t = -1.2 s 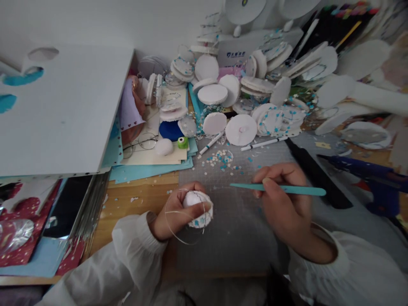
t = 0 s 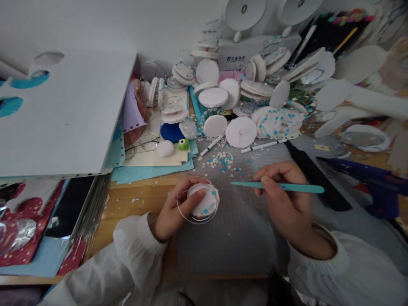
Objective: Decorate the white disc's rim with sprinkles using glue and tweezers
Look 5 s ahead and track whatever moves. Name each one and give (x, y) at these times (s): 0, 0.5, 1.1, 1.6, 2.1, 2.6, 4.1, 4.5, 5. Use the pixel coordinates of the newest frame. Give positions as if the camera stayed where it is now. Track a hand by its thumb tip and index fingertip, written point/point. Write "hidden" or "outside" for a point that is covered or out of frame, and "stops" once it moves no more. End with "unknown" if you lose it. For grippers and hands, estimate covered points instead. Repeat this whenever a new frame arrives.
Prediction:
white disc with wire spiral: (203, 201) (203, 210) (200, 213) (197, 214) (204, 208) (205, 208) (207, 207) (209, 199) (212, 188)
teal tweezers: (278, 186) (270, 184) (256, 187) (254, 188) (240, 200) (246, 198) (245, 200) (256, 199) (264, 192)
left hand: (205, 190)/(206, 186) (204, 189)/(202, 193) (200, 182)/(198, 196) (203, 183)/(200, 195) (200, 184)/(202, 184) (206, 194)/(211, 195) (197, 185)/(202, 186) (183, 174)/(193, 182) (179, 180)/(189, 186)
right hand: (264, 179)/(266, 179) (255, 177)/(258, 179) (241, 184)/(241, 183) (239, 186)/(240, 184) (229, 198)/(228, 200) (233, 196)/(234, 195) (226, 202)/(225, 192) (236, 200)/(231, 191) (235, 191)/(238, 185)

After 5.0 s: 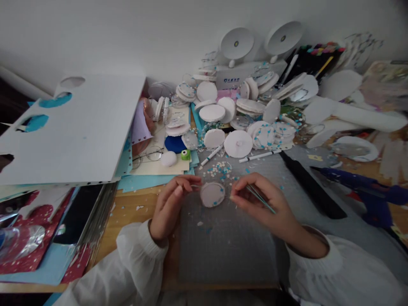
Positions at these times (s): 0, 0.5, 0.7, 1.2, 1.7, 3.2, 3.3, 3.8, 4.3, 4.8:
white disc with wire spiral: (212, 195) (212, 192) (208, 191) (205, 208) (207, 211) (214, 232) stops
teal tweezers: (259, 198) (261, 201) (255, 166) (254, 195) (247, 198) (251, 202) (248, 211) (239, 216) (245, 217) (247, 219)
tiny pale sprinkle: hidden hidden hidden hidden hidden (217, 185) (213, 192) (211, 196) (210, 201) (215, 192)
left hand: (183, 187)/(192, 193) (205, 206)/(205, 194) (201, 196)/(199, 191) (200, 191)/(199, 191) (189, 187)/(197, 182) (206, 198)/(210, 196) (208, 200)/(209, 196) (208, 199)/(209, 199) (208, 202)/(212, 205) (209, 208)/(213, 207)
right hand: (234, 198)/(236, 192) (242, 193)/(232, 191) (267, 177)/(256, 163) (241, 191)/(241, 188) (234, 192)/(234, 186) (240, 196)/(247, 193) (237, 208)/(244, 203) (233, 217)/(236, 217) (236, 217)/(240, 211) (237, 218)/(242, 214)

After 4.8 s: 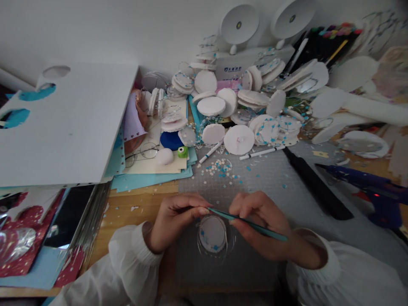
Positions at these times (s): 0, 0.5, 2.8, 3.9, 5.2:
teal tweezers: (248, 224) (259, 208) (186, 227) (191, 233) (192, 234)
blue hot glue gun: (372, 187) (372, 187) outside (259, 187) (259, 188)
tiny pale sprinkle: (214, 195) (219, 186) (200, 193) (208, 200) (208, 199)
left hand: (207, 211)/(212, 211) (199, 199)/(208, 210) (198, 208)/(190, 218) (207, 215)/(188, 223) (207, 216)/(190, 224)
right hand: (237, 223)/(243, 219) (245, 205)/(255, 204) (369, 197)/(405, 220) (250, 195)/(258, 200) (250, 194)/(257, 192)

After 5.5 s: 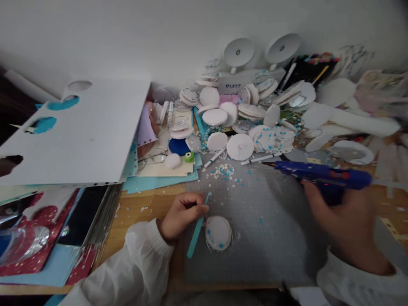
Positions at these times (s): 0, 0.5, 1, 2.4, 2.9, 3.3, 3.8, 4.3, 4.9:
white disc with wire spiral: (218, 233) (218, 233) (218, 233) (218, 206) (218, 210) (218, 211) (218, 209) (214, 205) (213, 204)
teal tweezers: (200, 225) (198, 241) (230, 267) (272, 200) (269, 207) (269, 208) (269, 210) (268, 205) (264, 214)
blue hot glue gun: (324, 177) (356, 192) stops
tiny pale sprinkle: (210, 193) hidden hidden (234, 205) (231, 213) (231, 211) (231, 212) (231, 207) hidden
left hand: (209, 208)/(200, 218) (205, 209)/(199, 224) (230, 223)/(217, 243) (226, 225)/(208, 179) (228, 234)/(208, 183) (228, 236)/(208, 185) (228, 235)/(208, 186) (224, 225)/(206, 187) (222, 223)/(206, 189)
right hand: (303, 184)/(319, 175) (336, 198)/(360, 207) (329, 254)/(364, 269) (260, 193)/(270, 197) (255, 201)/(264, 205) (253, 201)/(263, 205) (253, 204)/(262, 209) (252, 198)/(266, 207) (246, 208)/(259, 212)

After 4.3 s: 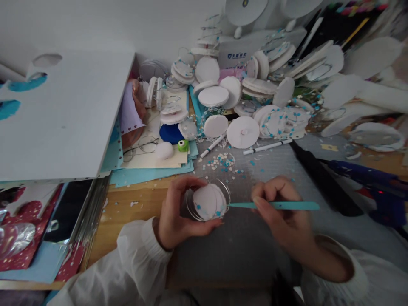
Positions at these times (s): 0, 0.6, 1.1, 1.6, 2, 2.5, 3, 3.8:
white disc with wire spiral: (209, 202) (208, 201) (208, 200) (207, 199) (200, 187) (207, 184) (202, 180) (202, 180)
teal tweezers: (275, 206) (268, 215) (269, 208) (274, 198) (283, 173) (264, 181) (286, 184) (259, 213)
tiny pale sprinkle: hidden hidden hidden hidden hidden hidden (244, 178) (214, 211)
left hand: (220, 225)/(198, 182) (218, 222)/(199, 184) (218, 222)/(198, 183) (218, 222)/(193, 180) (208, 203)/(182, 168) (209, 200)/(197, 168) (211, 201)/(194, 163) (214, 218)/(215, 218)
right hand: (255, 196)/(271, 207) (246, 207)/(262, 212) (248, 197)/(265, 206) (257, 188)/(271, 196) (261, 169)/(266, 168) (250, 179)/(254, 181) (268, 181)/(277, 185) (246, 213)/(256, 217)

